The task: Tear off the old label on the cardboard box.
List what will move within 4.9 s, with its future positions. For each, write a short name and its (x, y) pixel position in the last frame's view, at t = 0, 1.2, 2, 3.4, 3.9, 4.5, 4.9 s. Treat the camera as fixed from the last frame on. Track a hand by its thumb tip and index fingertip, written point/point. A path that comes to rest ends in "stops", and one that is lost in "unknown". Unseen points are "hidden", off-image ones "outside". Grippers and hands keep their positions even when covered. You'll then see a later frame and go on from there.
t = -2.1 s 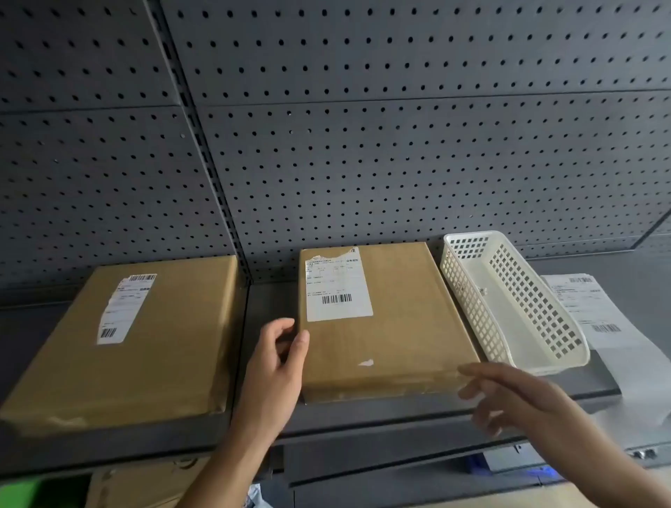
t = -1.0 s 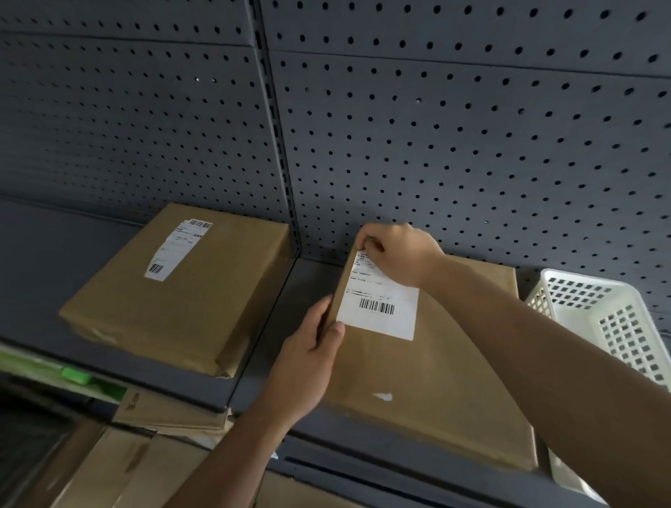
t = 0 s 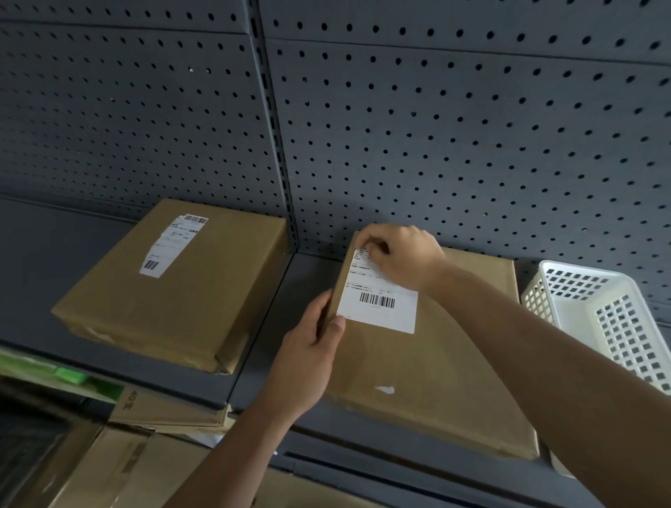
old white shipping label: (379, 292) (379, 291) (378, 293) (388, 299) stops
left hand: (339, 313)/(339, 285) (337, 313)/(337, 286) (338, 313)/(337, 287) (335, 316)/(349, 282) (338, 314)/(353, 282) (361, 324)/(353, 281) (376, 333)/(352, 280)
right hand: (376, 242)/(360, 248) (374, 241)/(368, 248) (377, 250)/(375, 258) (410, 269)/(404, 274) (418, 268)/(413, 270) (410, 274)/(401, 251) (405, 281)/(400, 277)

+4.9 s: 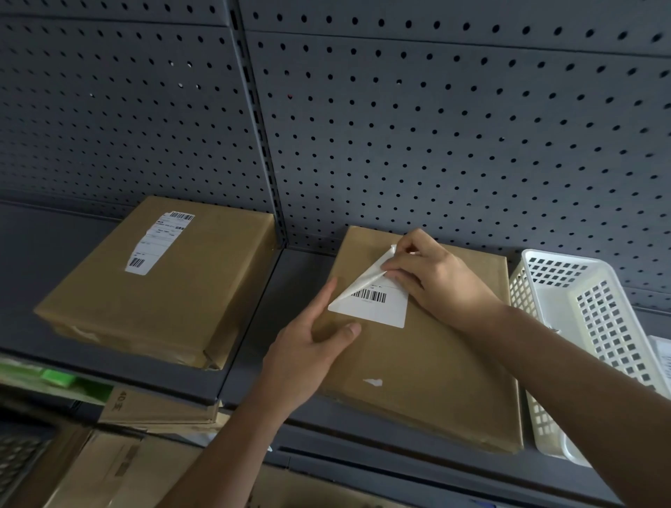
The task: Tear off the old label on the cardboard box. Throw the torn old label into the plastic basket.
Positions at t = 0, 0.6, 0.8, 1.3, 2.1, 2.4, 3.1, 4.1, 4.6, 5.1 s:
old white shipping label: (376, 288) (379, 289) (380, 289) (388, 289) (396, 287) (399, 287) (420, 282) (474, 231) (581, 273) outside
right hand: (392, 272)/(387, 268) (399, 263)/(396, 264) (403, 258)/(399, 259) (415, 249)/(409, 249) (426, 244)/(416, 244) (427, 243)/(417, 244) (433, 237)/(424, 239) (487, 221)/(475, 221) (613, 266)/(572, 244) outside

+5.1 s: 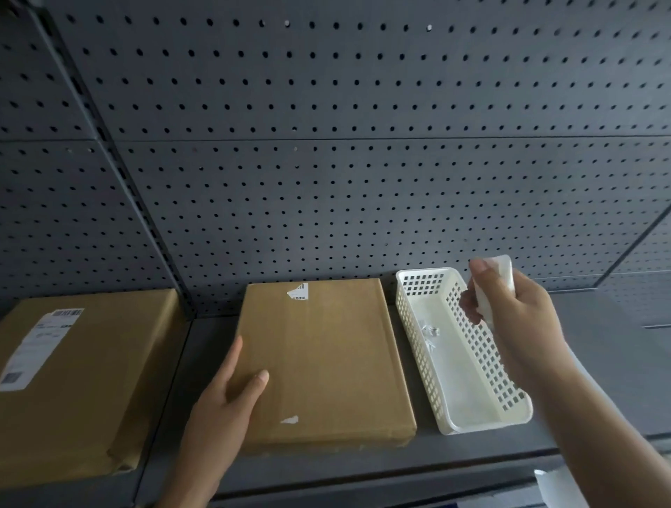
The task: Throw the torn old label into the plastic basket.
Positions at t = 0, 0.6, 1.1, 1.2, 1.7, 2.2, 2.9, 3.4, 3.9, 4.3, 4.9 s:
old white shipping label: (496, 285) (506, 292) (514, 298) (511, 304) (516, 305) (520, 305) (437, 328) (437, 328) hidden hidden hidden
right hand: (474, 266)/(470, 291) (513, 239)/(507, 299) (497, 288)/(473, 284) (493, 298)/(484, 280) (532, 294)/(512, 318) (499, 304)/(508, 297) (435, 312)/(437, 303) (441, 287)/(425, 284) (334, 286)/(322, 288) (301, 289)/(292, 294) (299, 285)/(292, 294)

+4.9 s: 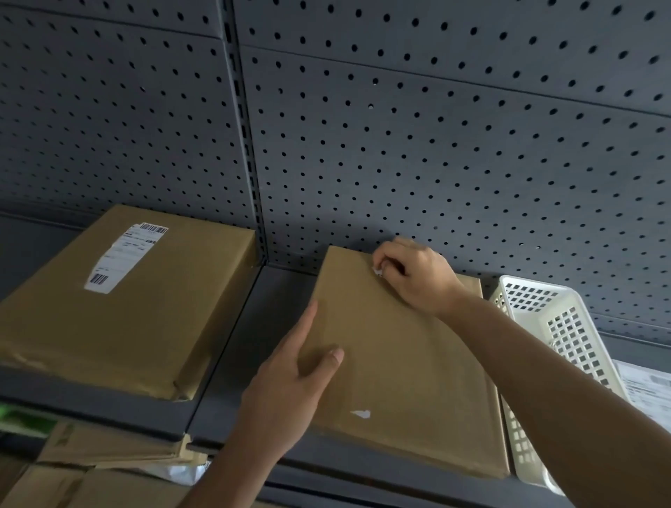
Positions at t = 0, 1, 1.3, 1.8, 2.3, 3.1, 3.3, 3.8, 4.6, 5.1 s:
right hand: (388, 262)/(378, 270) (389, 261)/(374, 267) (394, 261)/(380, 269) (394, 264)/(383, 271) (393, 263)/(381, 271) (380, 265)/(384, 269) (379, 263)/(385, 268) (382, 266)/(382, 266) (389, 270)/(384, 269) (404, 265)/(398, 265)

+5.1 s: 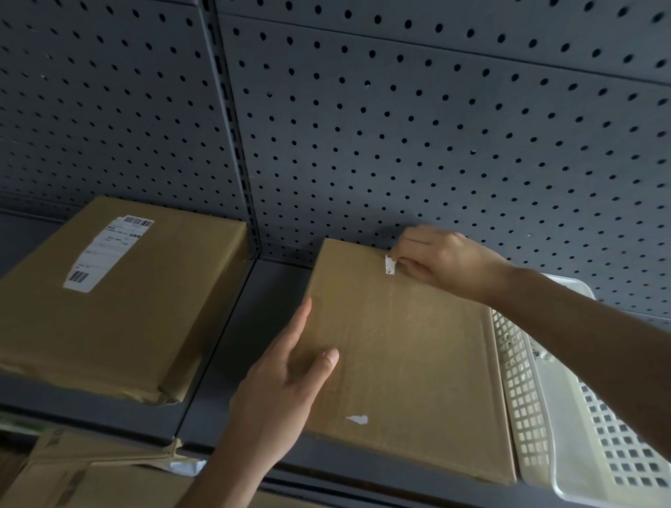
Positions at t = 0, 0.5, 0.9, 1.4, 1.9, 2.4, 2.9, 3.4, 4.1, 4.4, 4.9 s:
small torn label scrap: (390, 265) (397, 263) (439, 261) (554, 262) hidden hidden hidden hidden (663, 373) outside outside
left hand: (337, 344)/(307, 287) (338, 346)/(308, 286) (338, 347)/(308, 287) (338, 343)/(309, 286) (339, 342)/(310, 288) (340, 341)/(308, 290) (341, 341)/(311, 290) (341, 342)/(311, 291) (344, 344)/(316, 292) (347, 347)/(321, 297) (344, 345)/(319, 298)
right hand: (405, 258)/(398, 259) (421, 257)/(411, 259) (447, 248)/(442, 250) (532, 260)/(547, 259) outside outside/(659, 370) (641, 356)/(653, 386) (664, 365)/(632, 345) (668, 360)/(659, 360) outside outside

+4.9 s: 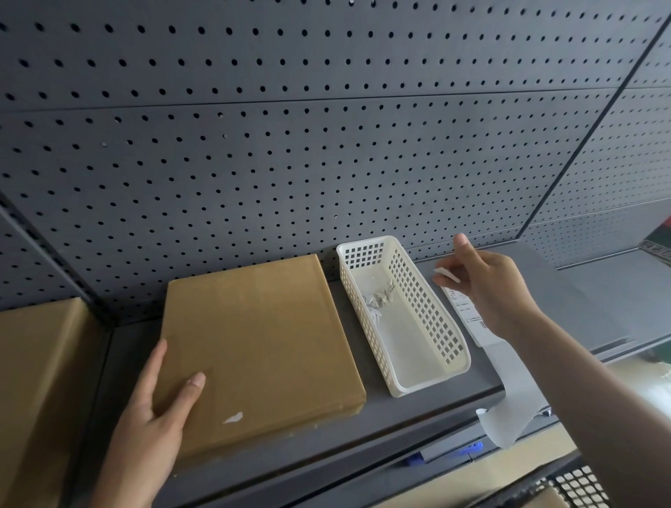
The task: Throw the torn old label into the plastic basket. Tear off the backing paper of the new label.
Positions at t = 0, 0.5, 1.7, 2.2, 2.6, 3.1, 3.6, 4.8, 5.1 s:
new shipping label on backing paper: (464, 310) (464, 310) (464, 310) (464, 310) (464, 310) (464, 310) (464, 310) (592, 274) (589, 275)
left hand: (200, 364)/(161, 335) (201, 364)/(163, 332) (201, 361)/(168, 331) (168, 373)/(138, 340) unknown
right hand: (453, 241)/(438, 265) (397, 281)/(396, 282) (391, 280)/(369, 271) (500, 271)/(480, 261) (584, 334)/(563, 322) (563, 343)/(546, 329) (525, 340)/(512, 319) (522, 331)/(510, 324) (516, 329)/(512, 327)

